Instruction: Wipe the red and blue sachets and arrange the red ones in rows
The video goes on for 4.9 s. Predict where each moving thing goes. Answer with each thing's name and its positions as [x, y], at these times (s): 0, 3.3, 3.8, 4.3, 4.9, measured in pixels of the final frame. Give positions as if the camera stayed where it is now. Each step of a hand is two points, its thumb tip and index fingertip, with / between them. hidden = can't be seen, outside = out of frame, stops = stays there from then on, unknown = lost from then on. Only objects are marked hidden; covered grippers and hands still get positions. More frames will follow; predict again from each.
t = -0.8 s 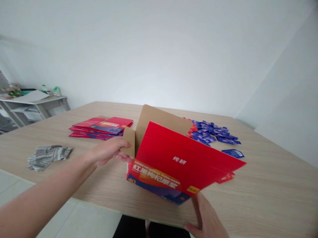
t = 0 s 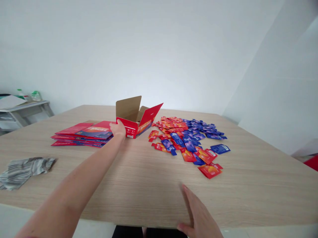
red cardboard box: [135, 121] [165, 199] [142, 157] [126, 126] [126, 126]
red cardboard box: [85, 130] [85, 130] [85, 130] [85, 130] [92, 132]
left hand: [123, 118]/[119, 117] [136, 153]/[141, 146] unknown
right hand: [185, 224]/[181, 188] [174, 217]/[177, 197] [144, 178]/[150, 157] [147, 170]/[152, 157] [147, 170]/[150, 157]

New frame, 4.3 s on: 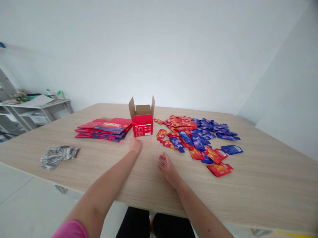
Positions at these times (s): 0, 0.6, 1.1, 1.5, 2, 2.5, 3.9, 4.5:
red cardboard box: [106, 124] [109, 126] [107, 147] [145, 159] [166, 173] [171, 168] [150, 124] [139, 129]
left hand: [142, 137]/[138, 134] [122, 138]/[119, 136] [125, 167]/[124, 166] [115, 154]/[107, 145] unknown
right hand: [156, 163]/[160, 152] [156, 162]/[159, 152] [150, 160]/[147, 160] [169, 175]/[166, 168] [186, 192]/[188, 179] [187, 195]/[194, 182] [153, 152]/[159, 143] [152, 154]/[156, 146]

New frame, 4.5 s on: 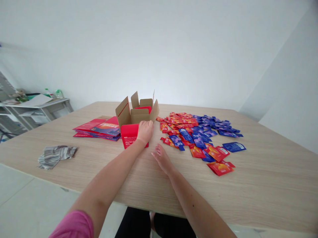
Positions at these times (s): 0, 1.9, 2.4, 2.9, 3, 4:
red cardboard box: [137, 127] hidden [124, 110] stops
red cardboard box: [100, 126] [95, 150] [154, 179] [158, 166] [153, 166] [124, 130]
left hand: [153, 125]/[152, 126] [1, 187]/[14, 166] unknown
right hand: [151, 152]/[155, 144] [148, 160]/[147, 149] [176, 187]/[177, 173] [181, 178]/[194, 162] [174, 180]/[183, 163] [142, 161]/[146, 151]

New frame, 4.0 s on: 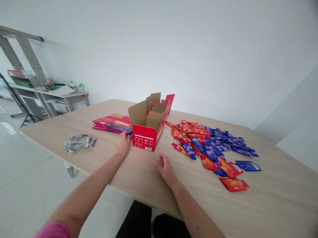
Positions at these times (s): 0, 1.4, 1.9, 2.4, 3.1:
red cardboard box: [113, 122] hidden [171, 157] [182, 183] [129, 160]
right hand: [155, 161]/[158, 153] [158, 159]/[163, 146] [209, 174]/[205, 162] [197, 198]/[197, 184] unknown

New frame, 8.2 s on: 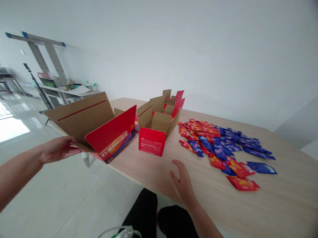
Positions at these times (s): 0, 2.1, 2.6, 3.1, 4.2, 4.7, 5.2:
red cardboard box: [102, 132] [123, 125] [123, 125] [123, 125] [129, 120] [132, 113] [133, 100]
red cardboard box: hidden hidden hidden [127, 91] [224, 172] [223, 168] [222, 164]
right hand: [170, 170]/[171, 162] [175, 177]/[176, 168] [175, 175]/[176, 166] [191, 197]/[191, 163] [251, 208]/[246, 199] unknown

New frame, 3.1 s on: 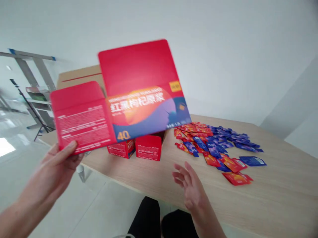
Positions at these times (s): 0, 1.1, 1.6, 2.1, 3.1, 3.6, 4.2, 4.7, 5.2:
red cardboard box: [149, 147] [149, 147] [149, 147] [150, 136] [154, 129] [154, 129] [154, 129] [155, 126] [153, 126]
red cardboard box: [121, 148] [124, 128] [126, 121] [126, 109] stops
red cardboard box: [119, 102] [218, 170] [217, 166] [216, 162] [187, 190] [116, 177] [106, 150] [117, 138] [116, 140]
left hand: [81, 141]/[77, 139] [122, 131]/[122, 131] [133, 129]/[130, 127] [139, 147]/[137, 143] [147, 189]/[156, 176] unknown
right hand: [187, 198]/[185, 164] [244, 201]/[241, 194] unknown

